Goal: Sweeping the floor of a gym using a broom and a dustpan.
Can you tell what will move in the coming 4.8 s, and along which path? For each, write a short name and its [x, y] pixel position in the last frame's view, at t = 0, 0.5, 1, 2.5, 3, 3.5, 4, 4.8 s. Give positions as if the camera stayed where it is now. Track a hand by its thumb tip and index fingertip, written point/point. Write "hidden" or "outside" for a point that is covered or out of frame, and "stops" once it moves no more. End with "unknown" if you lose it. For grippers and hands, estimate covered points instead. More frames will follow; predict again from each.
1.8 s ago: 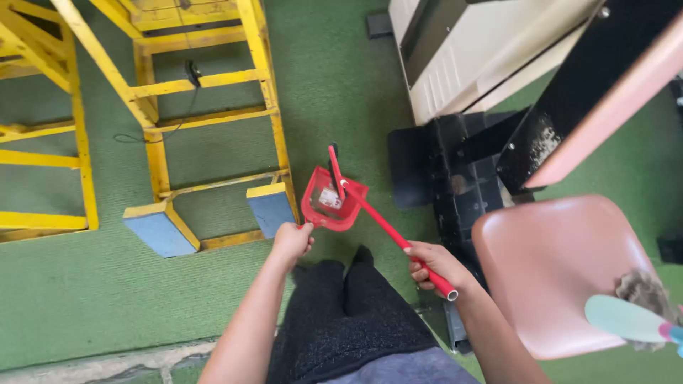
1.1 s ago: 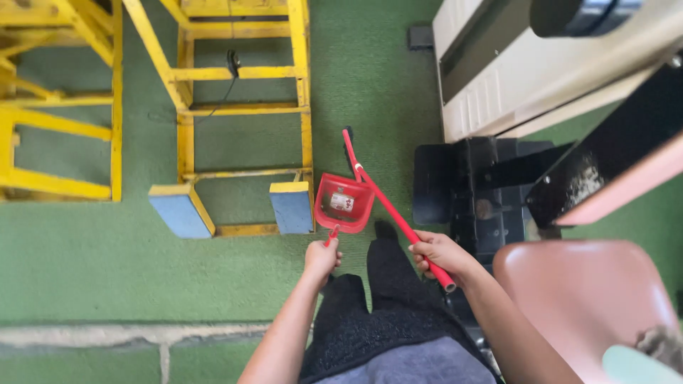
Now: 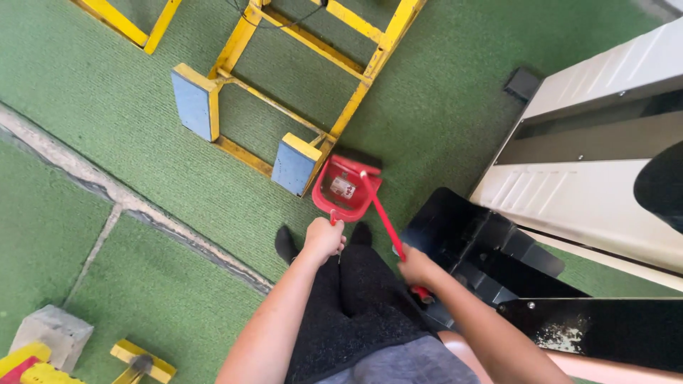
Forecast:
red broom with black bristles: [379, 210] [441, 162] [408, 213] [475, 183] [391, 194] [384, 200] [412, 204] [423, 169]
red long-handled dustpan: [344, 190] [352, 196] [358, 197] [386, 162] [379, 143] [375, 143] [372, 147] [381, 136]
left hand: [342, 221]/[342, 236] [345, 227]/[343, 240] [349, 231]/[345, 243] [361, 185]/[350, 191] [367, 160]/[358, 163] [366, 161]/[355, 165] [361, 164]/[351, 166] [357, 135]/[347, 142]
right hand: [401, 262]/[400, 250] [442, 207]/[440, 203] [447, 260]/[438, 247] [460, 219]/[458, 216] [392, 249]/[393, 232] [355, 230]/[358, 226] [390, 248]/[390, 237] [415, 222]/[416, 206]

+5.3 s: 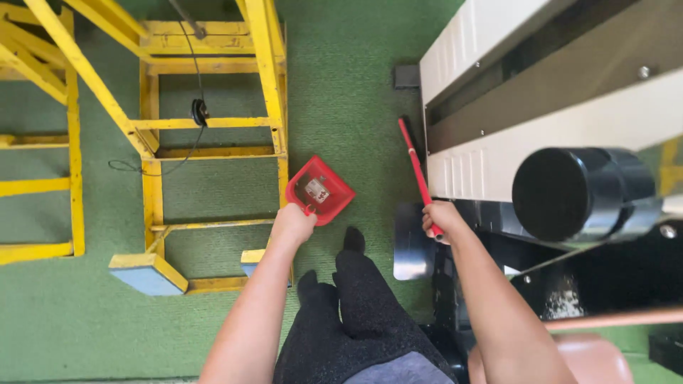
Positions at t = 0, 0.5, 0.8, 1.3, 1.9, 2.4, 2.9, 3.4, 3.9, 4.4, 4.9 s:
red broom with black bristles: [418, 173] [375, 210] [416, 167] [371, 208] [361, 182] [389, 151] [349, 214] [369, 156] [368, 89] [330, 146] [342, 127]
red long-handled dustpan: [319, 192] [321, 189] [321, 189] [316, 191] [309, 194] [305, 193] [307, 192] [311, 170] [290, 128] stops
left hand: [311, 216]/[302, 216] [320, 211]/[308, 211] [318, 213]/[306, 213] [313, 216]/[302, 217] [305, 218]/[300, 224] [306, 215]/[300, 219] [305, 214]/[301, 217] [302, 208]/[298, 215] [299, 155]/[304, 167] [294, 149]/[298, 154] [292, 153]/[298, 160]
right hand: [424, 210]/[424, 206] [408, 244]/[399, 232] [430, 206]/[426, 199] [406, 237]/[396, 226] [372, 221]/[371, 218] [420, 189]/[414, 186] [372, 250]/[363, 243] [392, 189]/[391, 183] [381, 120]/[378, 115] [372, 169]/[365, 165] [345, 156]/[344, 161]

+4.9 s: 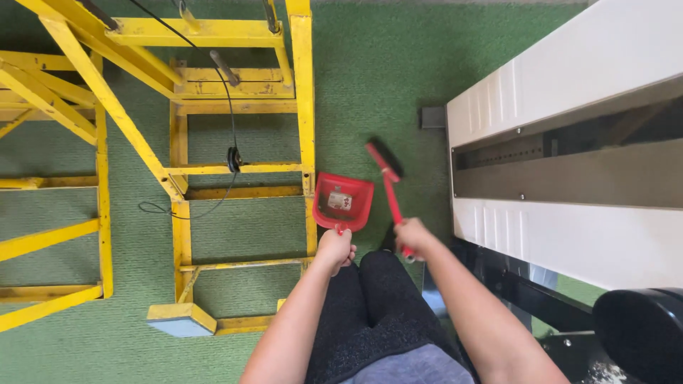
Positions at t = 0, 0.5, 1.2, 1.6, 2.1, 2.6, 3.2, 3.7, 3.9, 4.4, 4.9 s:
red broom with black bristles: [392, 197] [396, 218] [467, 178] [438, 172] [428, 171] [393, 158] [409, 68] [406, 13] outside [401, 16] [419, 8]
red long-handled dustpan: [341, 203] [355, 196] [390, 141] [376, 125] [371, 121] [364, 120] [355, 99] [364, 57] [366, 46] [363, 44] [363, 57]
left hand: [348, 229]/[353, 235] [365, 216]/[366, 226] [384, 159]/[374, 169] [373, 152]/[362, 151] [363, 141]/[351, 147] [359, 146]/[344, 149] [342, 125]/[339, 141] [364, 94]/[368, 107] [375, 79]/[378, 92] [381, 78]/[386, 90] [379, 82]/[385, 94]
right hand: [396, 227]/[392, 230] [430, 248]/[433, 251] [479, 208]/[480, 208] [423, 203]/[421, 202] [452, 215]/[444, 201] [393, 187]/[392, 185] [425, 106]/[429, 110] [432, 38]/[430, 44] [428, 17]/[425, 21] [430, 43]/[425, 42] [471, 19]/[457, 23]

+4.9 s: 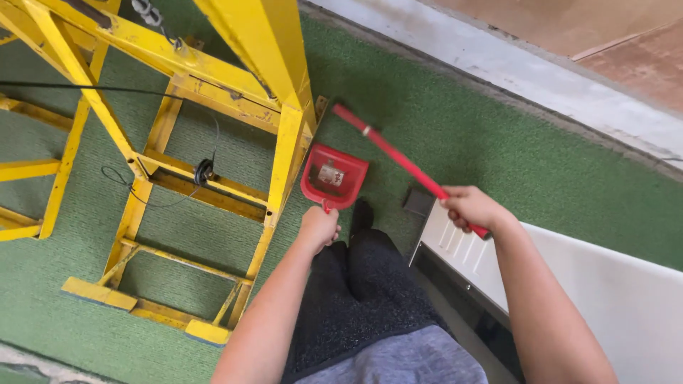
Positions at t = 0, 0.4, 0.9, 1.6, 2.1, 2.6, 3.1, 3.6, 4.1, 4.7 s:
red broom with black bristles: [403, 162] [373, 193] [439, 199] [388, 210] [464, 184] [390, 233] [396, 231] [391, 230] [384, 198] [328, 212]
red long-handled dustpan: [333, 177] [328, 184] [342, 181] [370, 164] [357, 173] [348, 183] [341, 197] [331, 195] [330, 195] [302, 219]
left hand: [336, 209]/[337, 222] [329, 218]/[330, 230] [334, 217]/[332, 224] [361, 194]/[358, 205] [349, 206]/[349, 211] [334, 211]/[328, 223] [327, 224]/[321, 235] [311, 221]/[301, 233] [318, 226]/[311, 240] [303, 255]/[304, 274]
right hand: [441, 205]/[433, 193] [391, 234]/[389, 225] [470, 250]/[462, 240] [394, 250]/[390, 242] [456, 223]/[455, 215] [415, 279]/[410, 262] [380, 269]/[382, 254] [416, 278]/[411, 257] [387, 226]/[390, 226] [347, 225]/[345, 230]

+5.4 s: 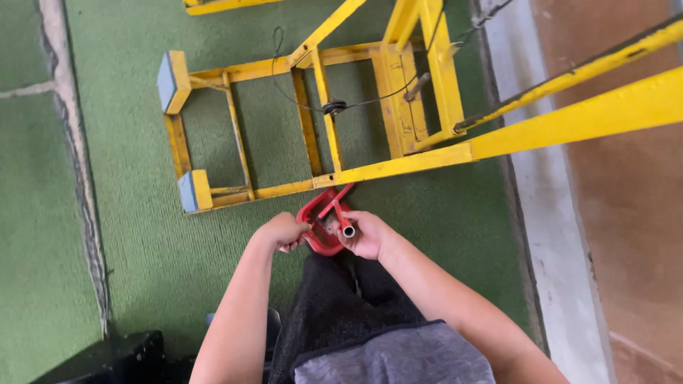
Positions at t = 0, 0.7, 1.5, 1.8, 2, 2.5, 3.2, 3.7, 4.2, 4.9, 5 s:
red broom with black bristles: [340, 213] [349, 226] [334, 232] [306, 183] [285, 147] [272, 100] [288, 118] [283, 113] [284, 95] [294, 133] [293, 137]
red long-handled dustpan: [324, 223] [318, 245] [298, 257] [275, 234] [254, 196] [223, 153] [218, 142] [231, 126] [230, 133] [231, 167] [236, 177]
left hand: [311, 226]/[299, 241] [318, 254]/[320, 272] [295, 295]/[305, 296] [275, 289]/[284, 289] [259, 245]/[268, 248] [230, 153]/[229, 160] [223, 109]/[230, 123] [232, 100]/[235, 109] [232, 107]/[235, 113] [239, 188]/[234, 188] [235, 213]/[231, 214]
right hand: [343, 216]/[335, 222] [362, 230]/[367, 234] [374, 235]/[377, 237] [351, 189]/[351, 189] [328, 158]/[331, 158] [309, 125]/[299, 121] [336, 116]/[324, 114] [319, 132]/[312, 128] [328, 111]/[317, 105] [337, 123]/[327, 129] [335, 125]/[323, 133]

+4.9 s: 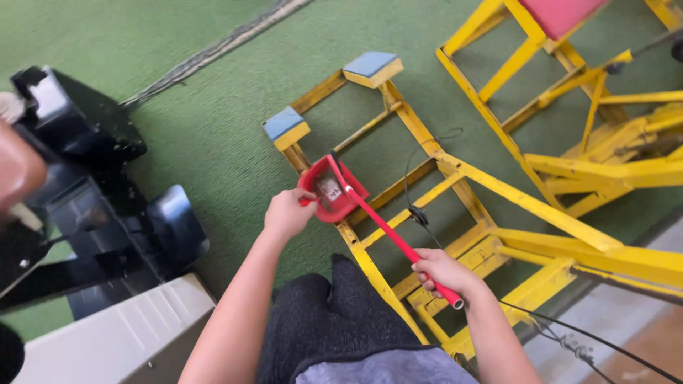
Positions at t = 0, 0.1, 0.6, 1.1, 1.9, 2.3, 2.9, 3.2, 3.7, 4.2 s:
red broom with black bristles: [386, 228] [382, 232] [322, 256] [250, 264] [224, 201] [213, 122] [232, 172] [200, 141] [216, 176] [183, 129]
red long-handled dustpan: [330, 189] [324, 200] [258, 250] [211, 247] [201, 221] [178, 202] [169, 190] [166, 191] [172, 193] [158, 208]
left hand: [315, 205]/[312, 198] [291, 215]/[289, 208] [194, 315]/[199, 305] [206, 296]/[200, 291] [197, 259]/[199, 268] [194, 233]/[202, 236] [179, 216]/[190, 225] [176, 212]/[188, 223] [180, 223]/[192, 230] [173, 257]/[188, 257]
right hand: [414, 267]/[404, 256] [411, 269]/[399, 256] [357, 277]/[351, 273] [281, 287]/[281, 288] [257, 224]/[255, 222] [248, 126]/[247, 127] [261, 188]/[261, 186] [239, 128]/[235, 132] [251, 183]/[245, 185] [217, 135]/[218, 134]

